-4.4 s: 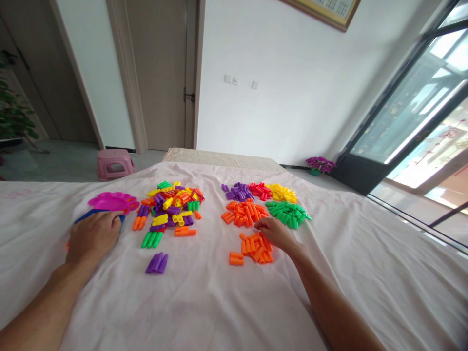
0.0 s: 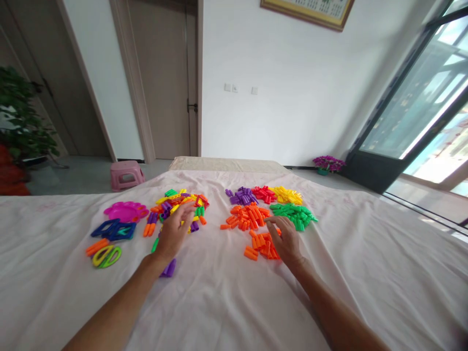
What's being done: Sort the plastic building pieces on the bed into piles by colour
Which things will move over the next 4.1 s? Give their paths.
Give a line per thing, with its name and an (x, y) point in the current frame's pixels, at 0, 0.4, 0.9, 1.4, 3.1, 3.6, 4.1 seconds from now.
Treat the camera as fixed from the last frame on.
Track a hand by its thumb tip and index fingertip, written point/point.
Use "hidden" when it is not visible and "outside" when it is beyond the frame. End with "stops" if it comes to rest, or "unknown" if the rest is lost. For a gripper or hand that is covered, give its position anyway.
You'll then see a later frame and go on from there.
small orange building piece: (203, 220) (202, 220) (218, 210) (234, 209) hidden hidden hidden
yellow building piece: hidden (193, 219) (193, 219) (193, 219) (297, 192) hidden hidden
left hand: (192, 214)/(193, 205) (149, 224)/(149, 212) (147, 222)/(148, 213) (147, 223)/(149, 214) (149, 223)/(149, 219) unknown
right hand: (268, 223)/(264, 224) (207, 218)/(206, 222) (219, 214)/(214, 206) (241, 209)/(238, 209) (300, 195)/(299, 193) (297, 194)/(297, 191) (253, 191)/(251, 189)

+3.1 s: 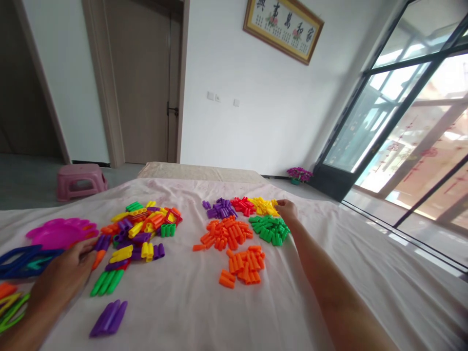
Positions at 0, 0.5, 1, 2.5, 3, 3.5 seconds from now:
yellow building piece: (147, 251) (147, 251) (147, 251) (267, 199) hidden hidden
right hand: (277, 207)/(277, 204) (274, 206)/(274, 202) (232, 203)/(229, 201) (267, 198)/(267, 195) (269, 202)/(265, 197) (243, 206)/(237, 200)

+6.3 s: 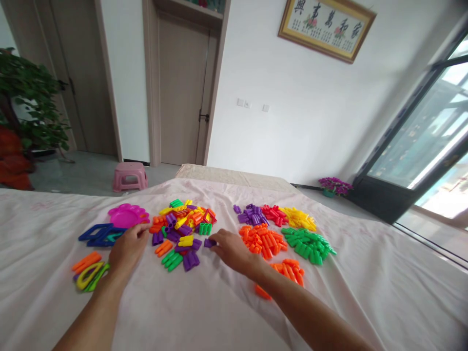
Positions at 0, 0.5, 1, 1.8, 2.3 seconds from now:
purple two-prong building piece: (210, 243) (246, 205) hidden hidden hidden
left hand: (147, 230)/(149, 227) (147, 230)/(149, 227) (144, 228)/(149, 220) (147, 232)/(149, 226) (184, 234)/(186, 227)
right hand: (213, 245)/(210, 241) (246, 206)/(248, 206) (225, 217)/(220, 218) (207, 249)/(205, 243) (200, 243)/(191, 236)

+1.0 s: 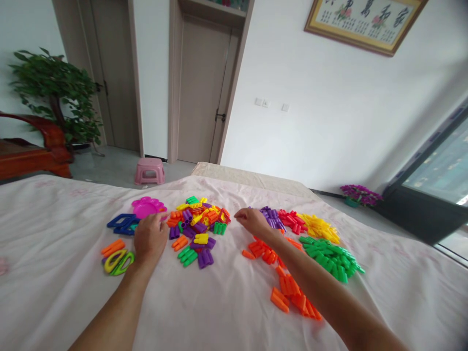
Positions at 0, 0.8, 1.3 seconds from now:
left hand: (163, 222)/(168, 215) (165, 227)/(167, 221) (201, 232)/(202, 225)
right hand: (240, 219)/(235, 219) (222, 249)/(220, 243) (215, 243)/(206, 235)

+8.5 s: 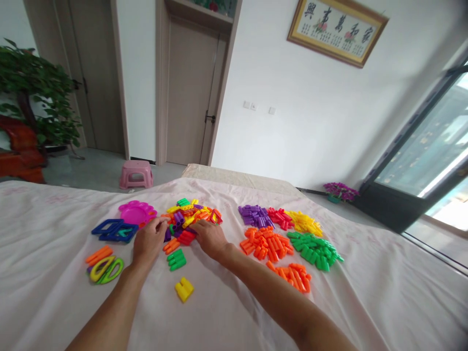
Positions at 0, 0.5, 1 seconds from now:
right hand: (194, 234)/(187, 230) (246, 210)/(244, 203) (262, 216)/(262, 211)

